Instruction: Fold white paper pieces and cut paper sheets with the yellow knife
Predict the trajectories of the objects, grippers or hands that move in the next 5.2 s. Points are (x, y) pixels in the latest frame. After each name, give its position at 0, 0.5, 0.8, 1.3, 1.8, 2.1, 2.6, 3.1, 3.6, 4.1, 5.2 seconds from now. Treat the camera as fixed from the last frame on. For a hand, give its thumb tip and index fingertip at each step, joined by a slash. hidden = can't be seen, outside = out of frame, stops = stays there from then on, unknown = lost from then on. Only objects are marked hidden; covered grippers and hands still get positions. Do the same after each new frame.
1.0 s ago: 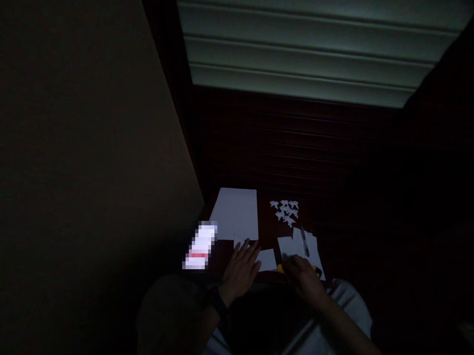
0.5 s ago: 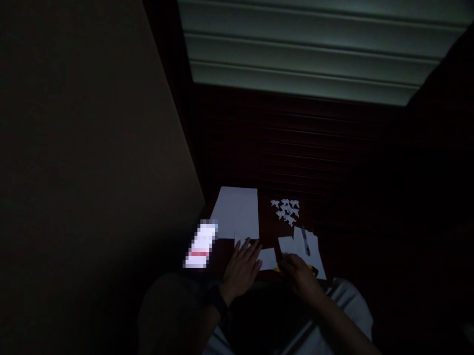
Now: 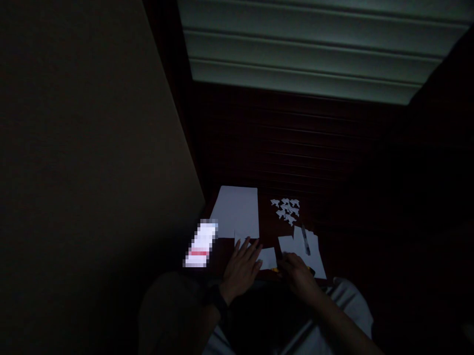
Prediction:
yellow utility knife: (289, 270) (288, 270) (287, 270) (288, 271) (289, 273) (285, 272) (286, 275) (289, 279) (306, 256) (299, 257) (283, 265)
folded white paper triangle: (248, 252) (248, 252) (248, 252) (248, 252) (248, 252) (248, 252) (248, 252) (248, 252) (245, 255) (247, 247) (260, 248)
right hand: (284, 273)/(276, 264) (283, 273)/(278, 264) (284, 272)/(278, 265) (288, 275)/(279, 266) (289, 278)/(282, 270) (287, 276)/(278, 267) (288, 282)/(278, 270) (289, 284)/(282, 274) (309, 262)/(302, 246) (299, 254)/(294, 251) (279, 268)/(274, 257)

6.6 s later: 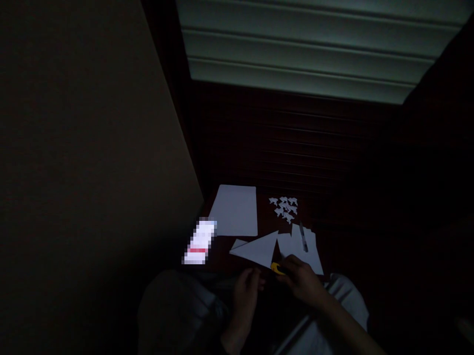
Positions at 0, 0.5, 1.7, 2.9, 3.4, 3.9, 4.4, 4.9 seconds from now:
yellow utility knife: (284, 271) (283, 277) (282, 282) (280, 285) (280, 288) (277, 286) (276, 288) (272, 293)
left hand: (260, 270)/(262, 271) (273, 249)/(277, 241) (263, 251)/(257, 242) (266, 250)/(262, 248) stops
right hand: (283, 276)/(277, 265) (282, 282)/(278, 273) (281, 288)/(277, 276) (278, 290)/(274, 274) (281, 296)/(274, 278) (278, 295)/(271, 276) (276, 297)/(270, 279) (272, 300)/(265, 283)

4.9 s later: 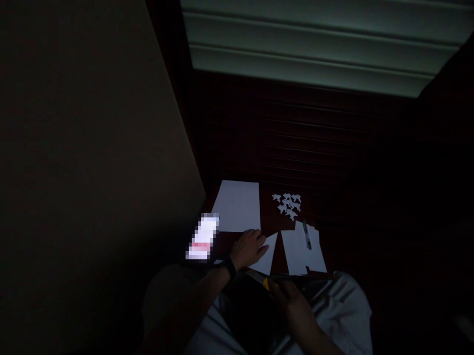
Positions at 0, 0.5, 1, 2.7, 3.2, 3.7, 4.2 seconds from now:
yellow utility knife: (275, 290) (301, 251) (295, 240) (303, 253) (303, 253) (303, 253) (296, 240)
folded white paper triangle: (262, 254) (263, 255) (264, 255) (281, 238) (286, 237) (286, 238) (272, 242)
white paper offcut strip: hidden (235, 263) (235, 263) (324, 242) (320, 242) (318, 240) hidden
left hand: (268, 247)/(265, 244) (267, 243)/(266, 244) (267, 279)/(273, 255) (271, 236)/(283, 235) (277, 235)/(287, 235) (277, 236)/(287, 235) (261, 240)/(270, 237)
right hand: (275, 297)/(268, 280) (301, 255)/(300, 245) (298, 243)/(296, 238) (327, 241)/(327, 243) (320, 244)/(319, 246) (317, 247)/(317, 249) (296, 242)/(303, 237)

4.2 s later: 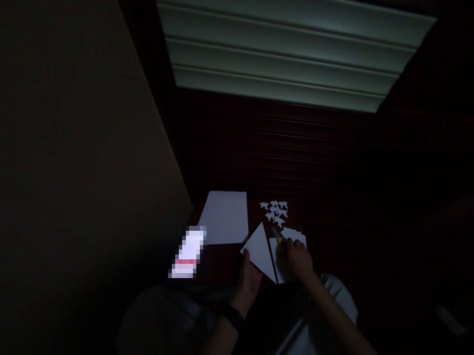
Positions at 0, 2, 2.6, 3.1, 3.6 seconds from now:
yellow utility knife: (284, 247) (291, 254) (295, 244) (316, 249) (316, 250)
folded white paper triangle: (260, 250) (261, 254) (264, 250) (269, 241) (268, 242)
left hand: (249, 250)/(258, 246) (249, 255)/(260, 252) (251, 250)/(261, 246) (259, 241)/(271, 239) (260, 245)/(268, 241)
right hand: (284, 249)/(290, 243) (280, 244)/(280, 243) (287, 245)/(287, 238) (309, 243)/(311, 241) (308, 242)/(311, 241)

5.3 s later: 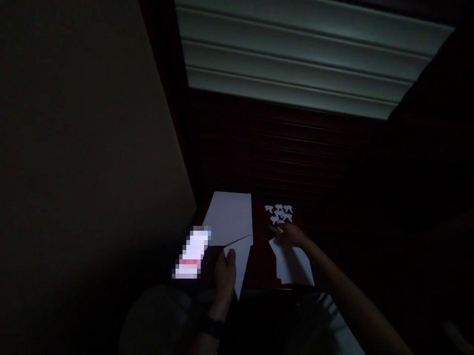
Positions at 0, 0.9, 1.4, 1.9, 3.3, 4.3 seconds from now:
yellow utility knife: (287, 235) (296, 242) (301, 247) (300, 248) (324, 242) (309, 238)
stack of white paper scraps: (292, 262) (294, 262) (296, 262) (293, 257) (302, 259) (301, 257)
left hand: (234, 251)/(231, 248) (280, 258)/(277, 249) (281, 254)/(278, 254) (272, 248)/(271, 252) (297, 257)/(302, 255) (302, 281)/(307, 275)

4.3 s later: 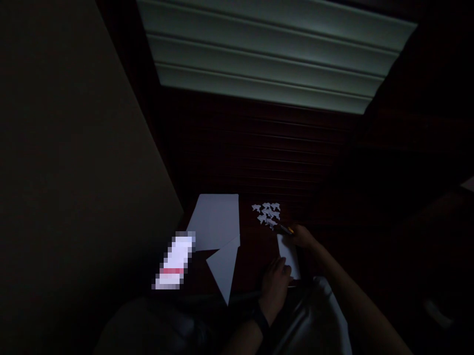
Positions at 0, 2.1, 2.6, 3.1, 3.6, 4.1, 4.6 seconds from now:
yellow utility knife: (295, 235) (306, 247) (292, 252) (297, 244) (295, 249) (294, 254) (294, 254)
folded white paper triangle: (224, 267) (224, 267) (222, 263) (223, 265) (224, 267) (241, 252) (245, 253)
left hand: (290, 279)/(294, 273) (275, 266)/(276, 260) (229, 304)/(238, 279) unknown
right hand: (290, 239)/(285, 232) (295, 243)/(298, 244) (286, 245)/(294, 248) (293, 236)/(298, 238) (291, 237)/(298, 239) (253, 252)/(254, 259) (258, 256)/(258, 258)

